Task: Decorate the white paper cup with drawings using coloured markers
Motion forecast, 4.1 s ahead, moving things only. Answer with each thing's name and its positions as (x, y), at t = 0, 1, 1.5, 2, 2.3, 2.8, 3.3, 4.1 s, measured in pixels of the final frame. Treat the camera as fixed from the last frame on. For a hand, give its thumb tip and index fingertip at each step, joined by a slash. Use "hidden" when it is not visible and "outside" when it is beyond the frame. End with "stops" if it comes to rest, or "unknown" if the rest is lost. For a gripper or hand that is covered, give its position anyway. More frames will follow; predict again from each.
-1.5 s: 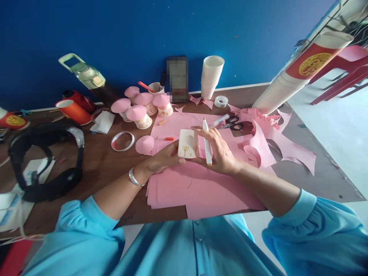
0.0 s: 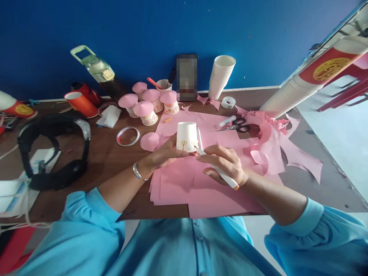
left hand: (191, 155)/(197, 142) (193, 153)/(195, 141) (195, 155)/(195, 134) (195, 156)/(195, 136) stops
right hand: (206, 172)/(197, 157) (202, 161)/(200, 154) (201, 161)/(198, 156) (201, 161)/(199, 157) (201, 161)/(198, 158) (201, 161)/(198, 158) (200, 163)/(197, 159) (198, 163)/(195, 159)

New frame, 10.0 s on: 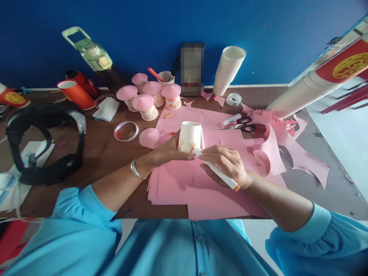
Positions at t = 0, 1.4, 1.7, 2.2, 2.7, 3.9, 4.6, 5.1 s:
left hand: (197, 159)/(198, 139) (196, 159)/(197, 141) (197, 158)/(198, 140) (194, 154)/(199, 140) (192, 152)/(199, 142) (194, 153)/(198, 142) (196, 152)/(199, 141) (197, 153)/(200, 138)

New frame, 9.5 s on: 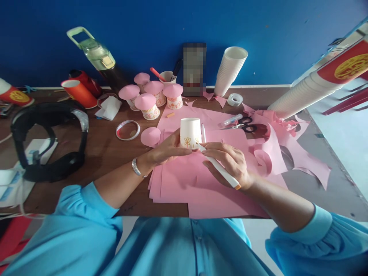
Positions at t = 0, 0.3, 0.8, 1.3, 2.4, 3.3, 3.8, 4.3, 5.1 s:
left hand: (197, 152)/(202, 134) (197, 153)/(200, 138) (198, 154)/(201, 141) (197, 154)/(201, 140) (201, 155)/(199, 138) (201, 155)/(200, 140) (198, 153)/(200, 143) stops

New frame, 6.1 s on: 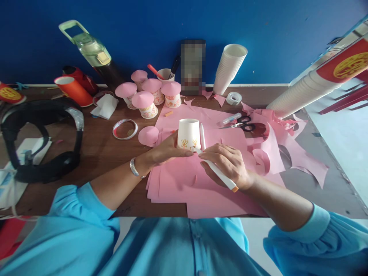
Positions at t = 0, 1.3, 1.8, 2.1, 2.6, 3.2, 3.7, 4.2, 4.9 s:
left hand: (197, 155)/(198, 143) (197, 155)/(199, 143) (197, 154)/(199, 143) (192, 151)/(202, 134) (193, 152)/(202, 139) (196, 154)/(201, 139) (195, 153)/(202, 136) (195, 153)/(201, 136) (194, 154)/(201, 141)

